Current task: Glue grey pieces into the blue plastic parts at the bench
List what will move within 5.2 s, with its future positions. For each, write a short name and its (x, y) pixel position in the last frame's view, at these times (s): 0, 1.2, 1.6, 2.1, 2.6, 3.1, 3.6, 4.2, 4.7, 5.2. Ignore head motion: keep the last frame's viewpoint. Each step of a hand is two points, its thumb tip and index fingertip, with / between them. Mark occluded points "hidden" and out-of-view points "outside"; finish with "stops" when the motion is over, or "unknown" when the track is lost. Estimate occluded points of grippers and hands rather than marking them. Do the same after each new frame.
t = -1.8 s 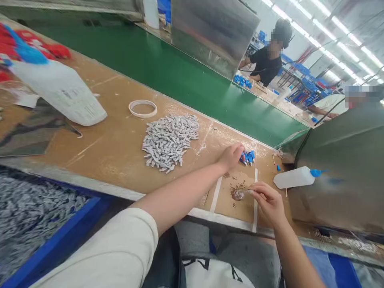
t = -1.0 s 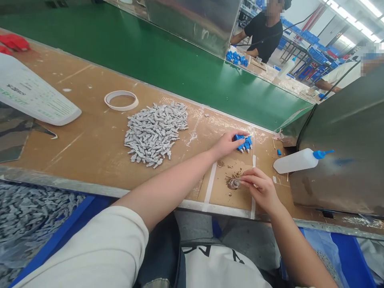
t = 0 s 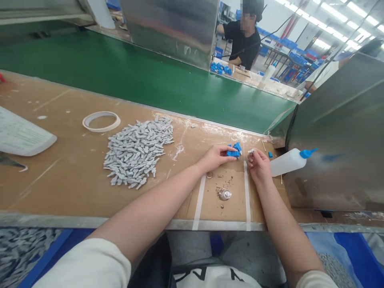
small white glue bottle with blue nozzle: (290, 162) (290, 162) (290, 162) (290, 162) (290, 162) (289, 155) (282, 168) (257, 201) (256, 195) (258, 196)
blue plastic part: (232, 154) (224, 157) (219, 170) (219, 171) (225, 161) (228, 152) (230, 147) hidden hidden hidden
small grey plastic piece: (251, 152) (234, 160) (224, 172) (222, 173) hidden hidden hidden hidden hidden hidden
left hand: (237, 160)/(237, 152) (236, 163)/(234, 154) (220, 138)/(229, 151) (224, 148)/(228, 160) (237, 166)/(234, 162) (227, 156)/(231, 149) (227, 156)/(230, 156) (223, 147)/(227, 145) stops
right hand: (253, 150)/(252, 151) (234, 165)/(239, 174) (225, 171)/(230, 180) (222, 174)/(225, 180) (229, 166)/(229, 169) (278, 153)/(297, 154) (270, 178)/(290, 162) (260, 212)/(255, 194) (260, 205)/(254, 187) (262, 206)/(255, 187)

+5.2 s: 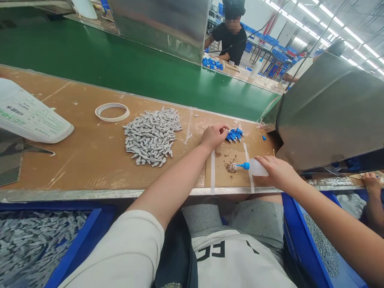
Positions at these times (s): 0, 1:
small white glue bottle with blue nozzle: (257, 167) (272, 145)
left hand: (226, 131)/(229, 131) (238, 144)/(241, 133)
right hand: (260, 173)/(254, 160) (266, 144)/(275, 138)

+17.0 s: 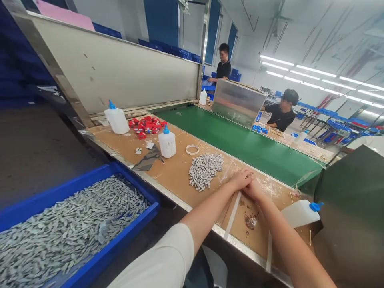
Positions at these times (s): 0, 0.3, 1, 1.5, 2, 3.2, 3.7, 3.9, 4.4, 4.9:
handful of blue plastic parts: hidden (250, 185) (250, 179) (250, 175) (238, 178) (238, 178) (238, 178) (238, 178) (240, 178) (245, 183)
blue plastic part: hidden hidden hidden hidden (260, 189) (257, 192) (255, 195) (256, 196) (264, 188) (266, 188)
small grey plastic piece: hidden hidden hidden (261, 193) (257, 215) (263, 194) (257, 198) (258, 197) (263, 193) (262, 191)
left hand: (254, 176)/(254, 173) (252, 177)/(254, 178) (249, 188)/(252, 186) (250, 179)/(253, 175) (262, 186)/(260, 189) (259, 187)/(258, 188) (254, 189)/(257, 192) (254, 190)/(257, 193) (243, 184)/(241, 177) (245, 182)/(243, 179)
right hand: (243, 185)/(240, 179) (250, 175)/(250, 179) (220, 169)/(218, 170) (261, 195)/(259, 194) (260, 218)/(255, 216) (265, 195)/(261, 195) (261, 202)/(258, 205) (260, 201)/(259, 205) (262, 195)/(265, 204) (217, 178)/(219, 179)

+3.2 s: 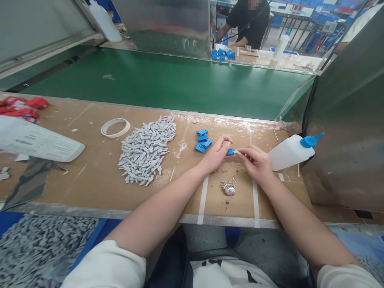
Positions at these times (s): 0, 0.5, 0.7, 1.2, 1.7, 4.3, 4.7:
handful of blue plastic parts: (203, 141) (203, 141) (203, 141) (205, 140) (214, 144) hidden (218, 144)
blue plastic part: (230, 151) (229, 155) (230, 155) (239, 140) stops
small grey plastic piece: hidden hidden hidden hidden hidden (230, 191) (236, 178)
left hand: (231, 143)/(231, 145) (225, 148)/(231, 150) (225, 149)/(231, 152) (211, 147)/(205, 138) (213, 143)/(208, 140) unknown
right hand: (239, 153)/(235, 154) (239, 159)/(236, 164) (237, 158)/(236, 164) (239, 150)/(245, 158) (165, 157)/(170, 157) (235, 190)/(233, 191) (238, 176)/(238, 177)

